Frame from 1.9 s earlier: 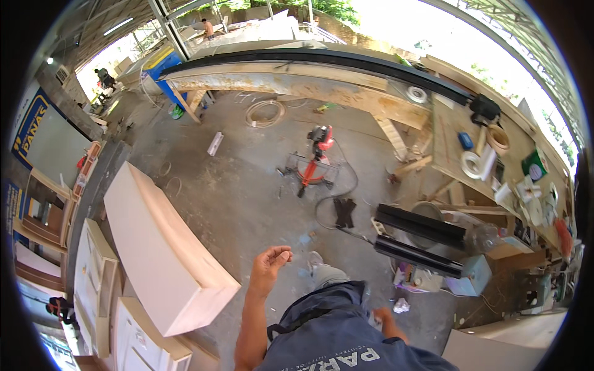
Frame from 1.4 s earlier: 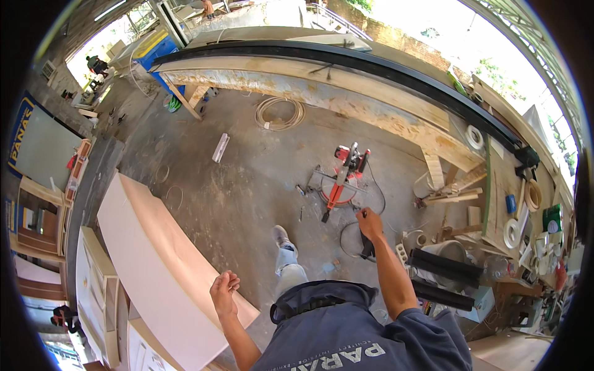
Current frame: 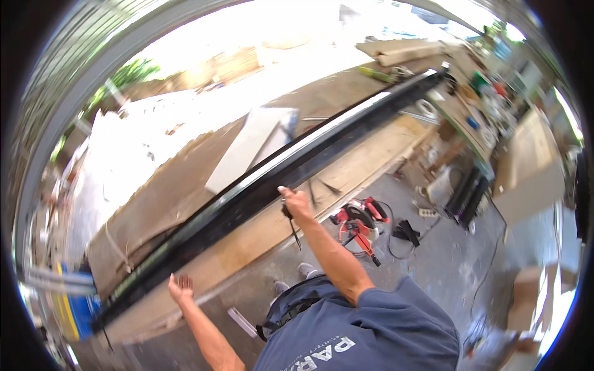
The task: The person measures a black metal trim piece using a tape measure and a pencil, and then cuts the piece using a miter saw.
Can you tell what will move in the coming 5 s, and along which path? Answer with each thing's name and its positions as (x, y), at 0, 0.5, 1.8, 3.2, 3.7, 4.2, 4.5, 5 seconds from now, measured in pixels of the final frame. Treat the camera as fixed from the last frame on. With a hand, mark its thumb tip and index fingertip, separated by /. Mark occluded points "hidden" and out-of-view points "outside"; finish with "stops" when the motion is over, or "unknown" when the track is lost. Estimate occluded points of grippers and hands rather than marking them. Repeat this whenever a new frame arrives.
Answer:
long black metal trim piece: (252, 206) (243, 212) (266, 262) (362, 314) (369, 294) (378, 275) (371, 272) (353, 262)
tape measure with yellow blade: (288, 211) (282, 206) (282, 271) (395, 302) (395, 286) (406, 254) (407, 249) (394, 238)
left hand: (168, 274)/(174, 275) (163, 260)/(169, 263) (162, 308)/(169, 295) outside/(264, 368) outside (270, 355)/(267, 356) (278, 332)/(280, 337) (275, 308)/(277, 310)
right hand: (281, 188)/(284, 199) (274, 183)/(284, 194) (277, 253)/(267, 254) (390, 286)/(384, 293) (388, 273)/(387, 274) (404, 241)/(405, 243) (403, 238)/(404, 241) (390, 229)/(390, 232)

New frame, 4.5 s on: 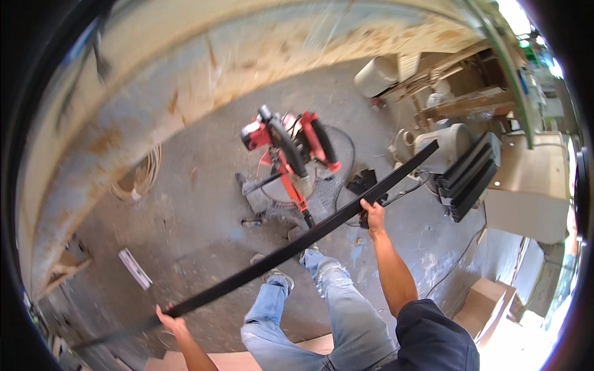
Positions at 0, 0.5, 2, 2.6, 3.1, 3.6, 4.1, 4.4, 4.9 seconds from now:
long black metal trim piece: (290, 250) (273, 217) (266, 185) (260, 190) (270, 186) (302, 182) stops
tape measure with yellow blade: (366, 220) (351, 190) (344, 168) (345, 164) (351, 185) (276, 221) (244, 226) (258, 217) (251, 214)
left hand: (156, 302)/(163, 306) (166, 260)/(170, 262) (173, 226)/(174, 226) (176, 228)/(180, 228) (208, 226)/(206, 228) (280, 226)/(278, 202) (239, 219)/(237, 223) (259, 213)/(254, 218) (248, 211)/(246, 212)
right hand: (363, 200)/(364, 205) (347, 174)/(347, 179) (338, 151)/(342, 160) (339, 148)/(341, 157) (359, 173)/(349, 174) (276, 215)/(271, 210) (357, 171)/(355, 171) (305, 187)/(302, 188) (343, 158)/(338, 163)

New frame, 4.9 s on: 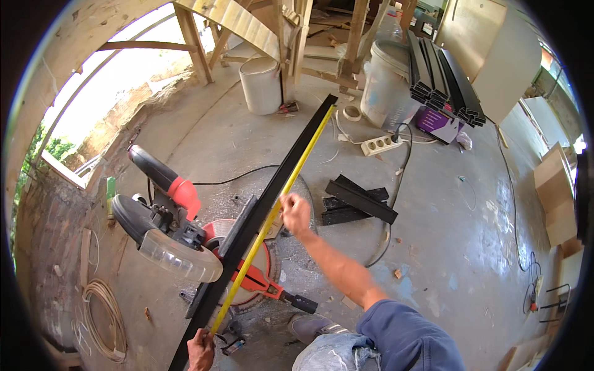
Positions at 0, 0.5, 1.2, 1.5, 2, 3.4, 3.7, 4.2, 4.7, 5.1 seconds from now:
long black metal trim piece: (226, 264) (226, 264) (226, 264) (226, 264) (226, 264) (226, 264) (226, 264) (197, 339) (201, 334) (219, 309)
tape measure with yellow blade: (207, 339) (193, 360) (192, 359) (192, 358) (192, 357) outside outside outside outside outside
dark pencil: (290, 343) (290, 343) (290, 343) (286, 345) (271, 348) (278, 295) (309, 181) hidden hidden hidden
left hand: (209, 335)/(210, 337) (195, 356)/(197, 361) (193, 354)/(193, 357) (193, 353)/(194, 356) (194, 352)/(194, 355) outside outside outside outside outside
right hand: (280, 195)/(281, 206) (292, 163)/(293, 174) (290, 188)/(290, 194) (298, 348)/(293, 344) (281, 346)/(275, 345) (268, 273)/(271, 285) (304, 173)/(303, 177) (303, 153)/(302, 158) (296, 197)/(296, 198) (264, 232)/(267, 232)

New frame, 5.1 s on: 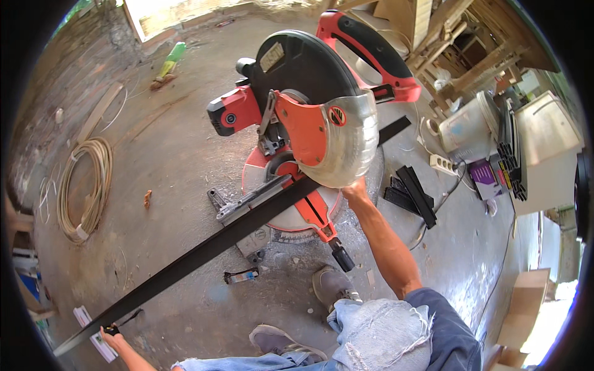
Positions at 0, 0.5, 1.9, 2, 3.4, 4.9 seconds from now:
long black metal trim piece: (239, 228) (232, 225) (234, 213) (234, 213) (234, 213) (299, 183)
tape measure with yellow blade: (111, 331) (110, 328) (263, 276) (266, 273) (202, 268) (202, 262)
dark pencil: hidden hidden hidden hidden (398, 144) (403, 128)
left hand: (97, 325)/(101, 323) (98, 321)/(101, 319) (259, 285)/(243, 231) (266, 281)/(253, 227) (210, 269)/(211, 266) (206, 258)/(208, 257)
right hand: (334, 175)/(334, 177) (322, 178)/(320, 181) (256, 282)/(247, 267) (258, 279)/(250, 265) (400, 136)/(392, 138) (395, 123)/(399, 128)

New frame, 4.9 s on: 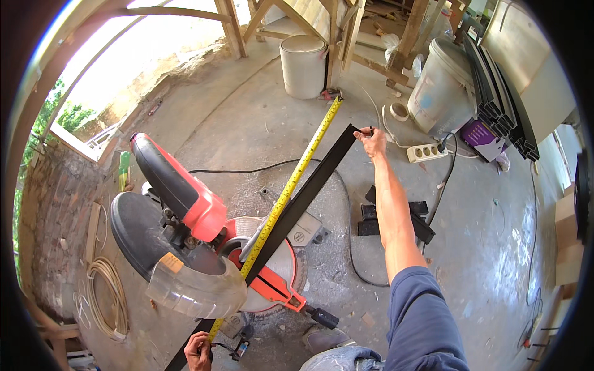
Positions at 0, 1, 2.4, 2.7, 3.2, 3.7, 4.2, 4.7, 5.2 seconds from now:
long black metal trim piece: (252, 266) (219, 315) stops
tape measure with yellow blade: (205, 346) (213, 336) (209, 339) stops
dark pencil: (367, 132) (336, 191) (346, 180) (316, 202) (289, 218) (290, 208) (296, 210) (287, 218) (292, 218)
left hand: (207, 342)/(209, 341) (216, 332)/(215, 329) (213, 335)/(212, 334) stops
right hand: (353, 132)/(361, 134) (328, 184)/(326, 189) (349, 171)/(345, 177) (317, 181)/(305, 186) (287, 202)/(286, 208) (291, 212)/(285, 215) (297, 210)/(285, 198) (281, 229)/(276, 225) (283, 233)/(283, 230)

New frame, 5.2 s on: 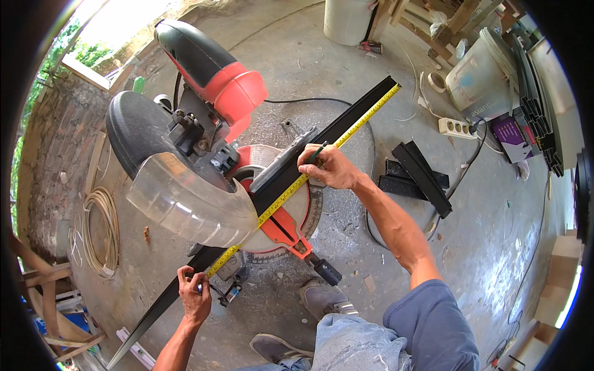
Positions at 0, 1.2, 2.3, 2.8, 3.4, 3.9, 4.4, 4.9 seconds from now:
tape measure with yellow blade: (200, 283) (201, 284) (201, 284) (200, 283) (200, 283) (201, 287) (206, 309) (224, 311)
dark pencil: (315, 155) (310, 160) (310, 158) (311, 153) (364, 142) (385, 137) (425, 172) (367, 123)
left hand: (204, 279)/(204, 277) (204, 281)/(205, 277) (204, 279)/(204, 277) (203, 279)/(203, 277) (203, 279)/(203, 277) (205, 280)/(205, 279) (212, 306)/(213, 305) (241, 322)/(230, 302)
right hand: (302, 169)/(302, 166) (302, 174)/(302, 172) (301, 173)/(302, 172) (299, 170)/(299, 170) (350, 143)/(347, 145) (376, 132)/(368, 126) (416, 164)/(410, 154) (372, 110)/(365, 116)

